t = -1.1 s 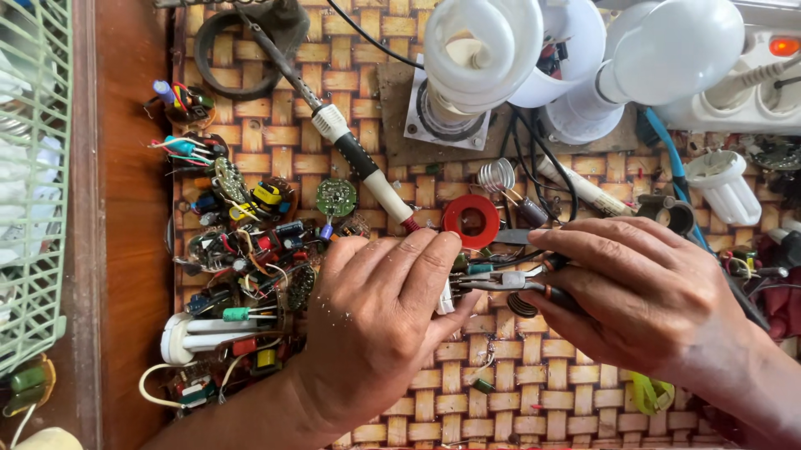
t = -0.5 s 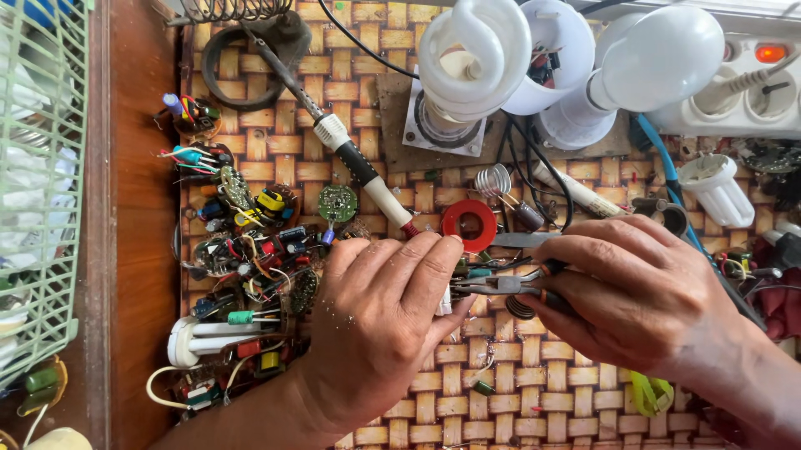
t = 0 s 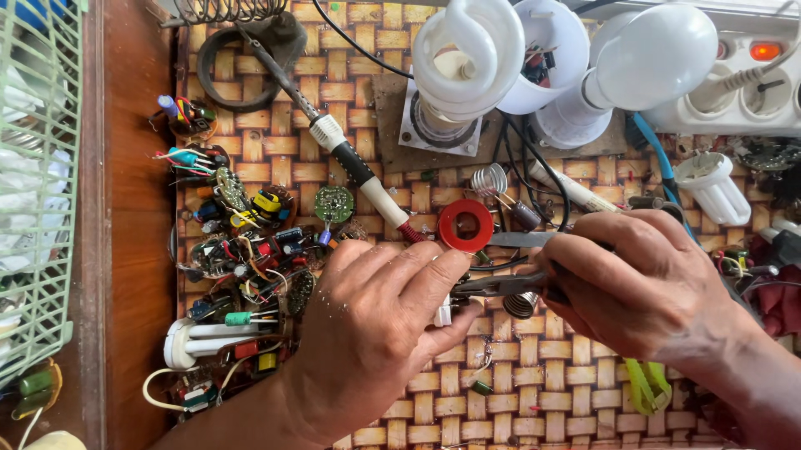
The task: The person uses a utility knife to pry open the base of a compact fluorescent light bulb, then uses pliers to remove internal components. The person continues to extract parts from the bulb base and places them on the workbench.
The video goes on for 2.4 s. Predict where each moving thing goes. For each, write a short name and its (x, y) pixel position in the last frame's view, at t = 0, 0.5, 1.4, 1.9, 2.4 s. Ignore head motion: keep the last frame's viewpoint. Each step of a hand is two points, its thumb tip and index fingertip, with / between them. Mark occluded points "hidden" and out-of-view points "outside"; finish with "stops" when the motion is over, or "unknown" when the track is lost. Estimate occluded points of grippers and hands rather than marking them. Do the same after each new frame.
left hand: (480, 303)/(467, 253) (477, 317)/(461, 280) (480, 295)/(464, 247) (484, 298)/(464, 251) (475, 308)/(466, 267)
right hand: (550, 283)/(552, 251) (529, 254)/(545, 239) (519, 297)/(548, 273) (531, 296)/(547, 279) (540, 271)/(544, 247)

